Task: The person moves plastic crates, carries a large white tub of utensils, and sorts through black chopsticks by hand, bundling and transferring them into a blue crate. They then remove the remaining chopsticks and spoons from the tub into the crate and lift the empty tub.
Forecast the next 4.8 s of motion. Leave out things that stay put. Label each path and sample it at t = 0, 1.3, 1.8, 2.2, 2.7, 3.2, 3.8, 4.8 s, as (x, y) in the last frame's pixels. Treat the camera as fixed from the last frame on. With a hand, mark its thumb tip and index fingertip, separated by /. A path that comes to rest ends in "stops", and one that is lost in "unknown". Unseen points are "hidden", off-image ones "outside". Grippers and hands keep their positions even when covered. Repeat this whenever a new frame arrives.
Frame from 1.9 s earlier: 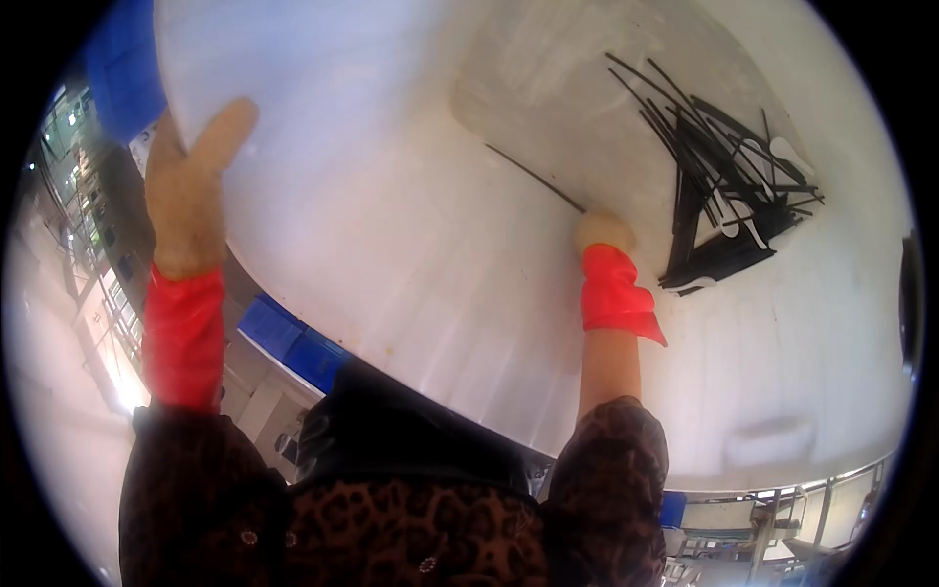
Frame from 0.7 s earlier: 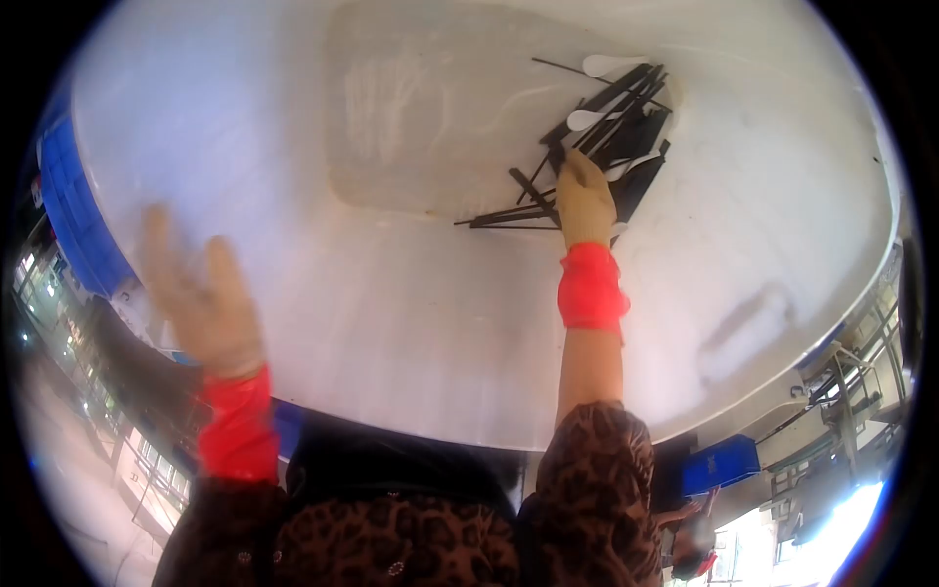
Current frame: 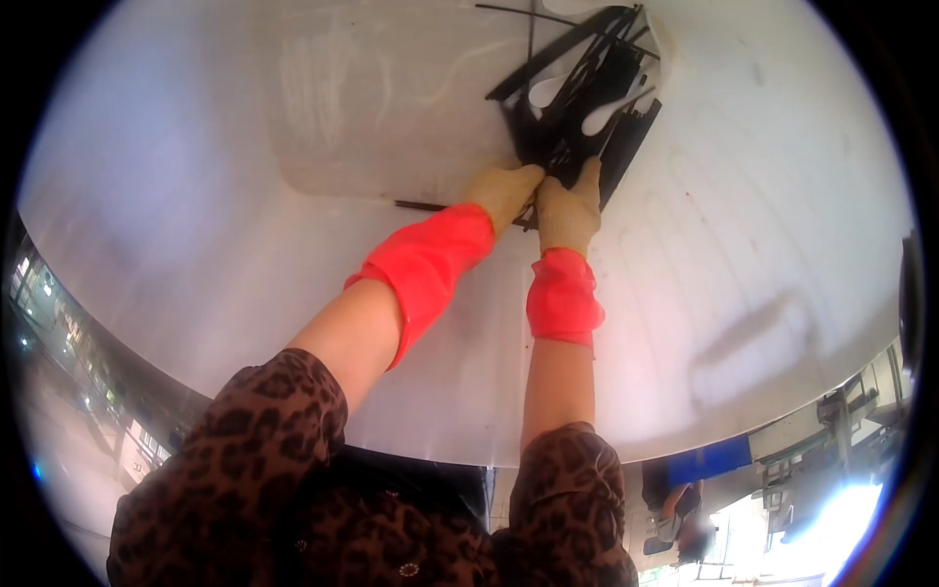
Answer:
thick bundle of black chopsticks: (584, 110) (593, 104) (617, 111) (582, 117) (591, 115) (533, 124) (466, 176) outside
left hand: (531, 177)/(532, 186) (488, 140)/(472, 125) (529, 88)/(494, 71) (529, 120)/(505, 98) (529, 108)/(505, 85) (554, 126)/(526, 128) (505, 164)/(511, 150) outside
right hand: (568, 190)/(601, 175) (616, 160)/(635, 137) (624, 188)/(646, 171) (600, 161)/(621, 142) (601, 213)/(611, 208) (546, 135)/(550, 127) (503, 183)/(491, 164) (255, 585)/(236, 564)

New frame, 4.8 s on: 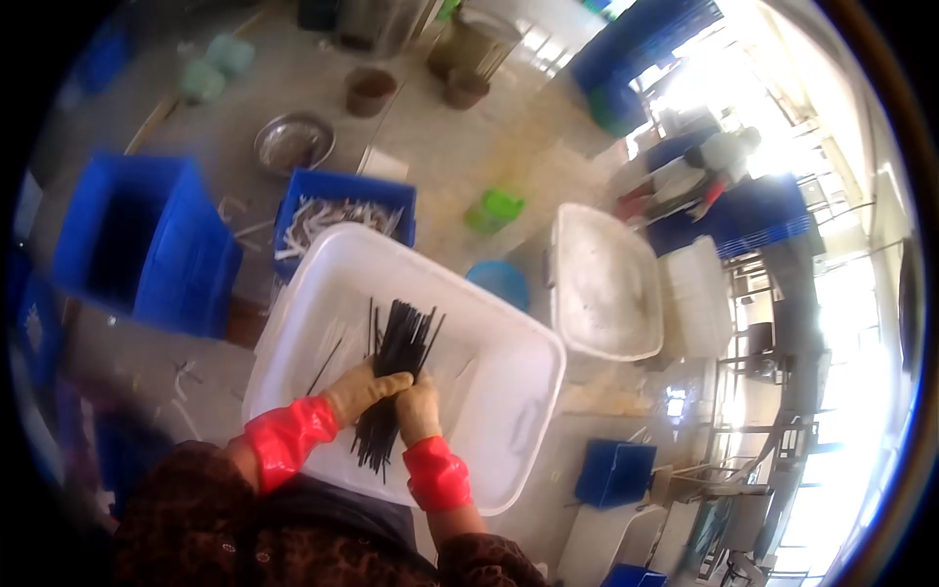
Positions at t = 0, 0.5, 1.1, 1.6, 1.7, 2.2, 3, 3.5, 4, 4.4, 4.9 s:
thick bundle of black chopsticks: (392, 382) (356, 486) (270, 473) (92, 292) (77, 247) (99, 218) hidden hidden hidden hidden hidden
thin bundle of black chopsticks: hidden (386, 375) (386, 375) (386, 375) (386, 375) (386, 375) (386, 375) (386, 375) (383, 335) (375, 334) (381, 324)
left hand: (410, 386)/(407, 369) (368, 489)/(379, 466) (289, 478)/(297, 488) (98, 298)/(110, 301) (79, 261)/(90, 264) (94, 233)/(93, 232) (309, 356)/(308, 364) (335, 373)/(335, 392) (386, 348)/(379, 349) (344, 367)/(329, 351) (328, 377)/(321, 380)
right hand: (404, 377)/(402, 363) (357, 491)/(370, 466) (289, 512)/(283, 479) (95, 332)/(89, 304) (75, 278)/(72, 252) (90, 275)/(90, 255) (391, 434)/(390, 438) (424, 399)/(422, 400) (413, 356)/(416, 349) (426, 360)/(434, 356) (365, 414)/(370, 412)

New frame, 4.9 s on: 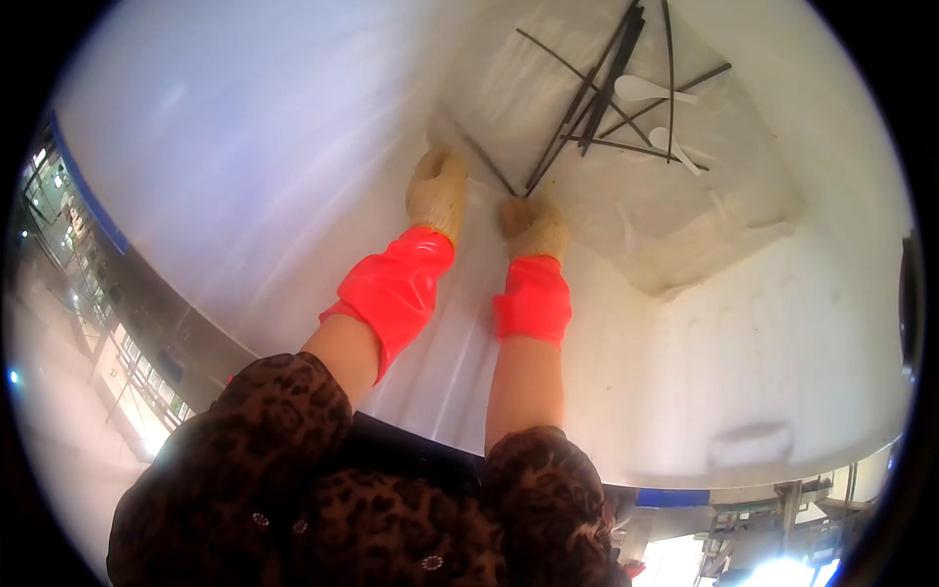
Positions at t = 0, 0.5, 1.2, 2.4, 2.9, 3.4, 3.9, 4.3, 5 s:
thin bundle of black chopsticks: (605, 91) (605, 91) (616, 86) (569, 87) (472, 120) (512, 41) (459, 94) (495, 87) (139, 359)
left hand: (461, 173)/(457, 167) (491, 83)/(469, 67) (569, 94)/(554, 72) (603, 108)/(583, 95) (491, 109)/(496, 119) (534, 36)/(532, 50) (492, 87)/(487, 97) (519, 90)/(518, 98) (147, 329)/(208, 362)
right hand: (529, 238)/(542, 232) (665, 207)/(680, 205) (679, 154)/(695, 155) (578, 107)/(585, 98) (535, 124)/(546, 116) (534, 53)/(532, 47) (607, 148)/(595, 146) (652, 130)/(657, 149) (251, 505)/(278, 458)

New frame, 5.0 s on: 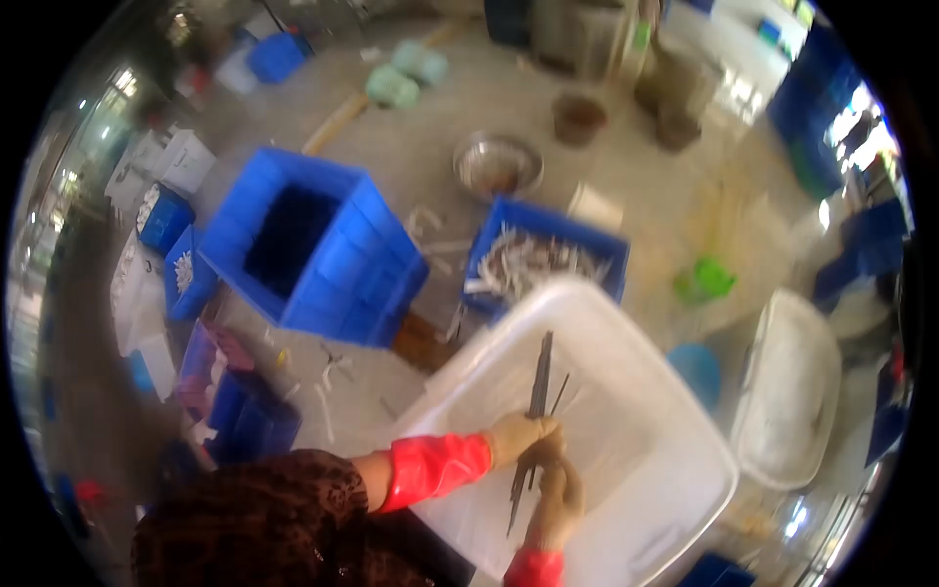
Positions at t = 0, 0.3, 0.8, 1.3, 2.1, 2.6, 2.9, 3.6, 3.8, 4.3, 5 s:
large white plastic tub: (572, 437) (572, 437) (572, 437) (572, 437) (572, 437) (572, 437) (572, 437) (572, 437) (572, 437) (590, 450) (575, 490)
thin bundle of black chopsticks: (531, 433) (491, 407) (306, 563) outside (231, 411) (235, 373) (226, 241) hidden hidden hidden hidden
left hand: (556, 423)/(558, 439) (516, 407)/(534, 427) outside outside (242, 462)/(265, 476) (219, 412)/(245, 425) (226, 257)/(251, 264) (243, 306)/(252, 292) (234, 339)/(244, 324) (273, 467)/(281, 460) (434, 479)/(432, 452)
right hand: (565, 479)/(568, 468) (549, 551)/(558, 521) outside/(419, 543) outside (226, 325)/(243, 321) (262, 302)/(283, 300) (353, 426)/(379, 415) (428, 547)/(429, 546) (441, 540)/(442, 535) (474, 555)/(465, 548) outside/(446, 579)

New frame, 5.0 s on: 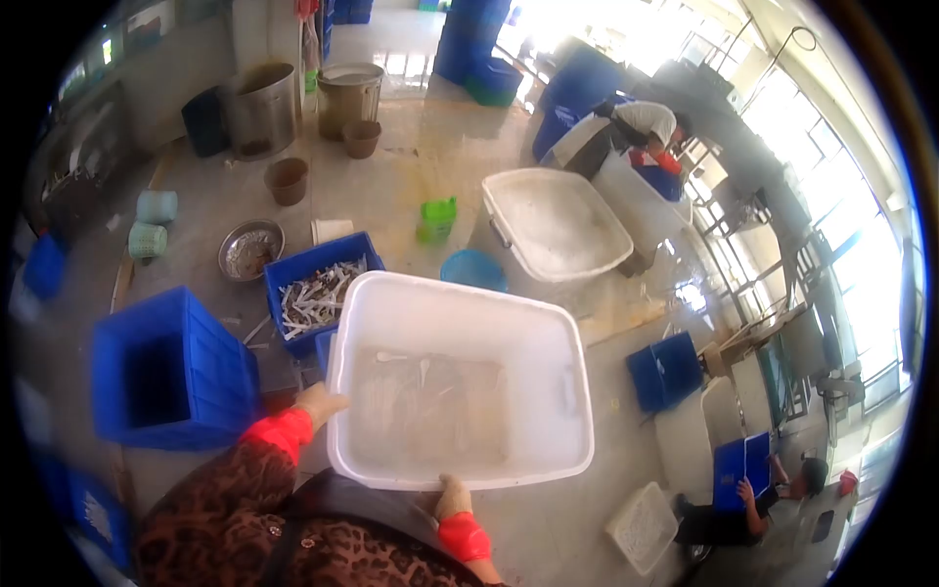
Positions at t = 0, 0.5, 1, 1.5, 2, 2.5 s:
large white plastic tub: (458, 384) (480, 415) (506, 446) (641, 497) (671, 472) (724, 505)
left hand: (346, 410)/(333, 403) (429, 413)/(415, 395) (507, 461)/(494, 434) (659, 522)/(658, 495) (693, 421)/(690, 411) (747, 459)/(738, 459)
right hand: (443, 480)/(436, 484) (469, 504)/(456, 503) (497, 530)/(481, 533) (676, 473)/(677, 478) (714, 508)/(709, 508) (723, 565)/(727, 560)

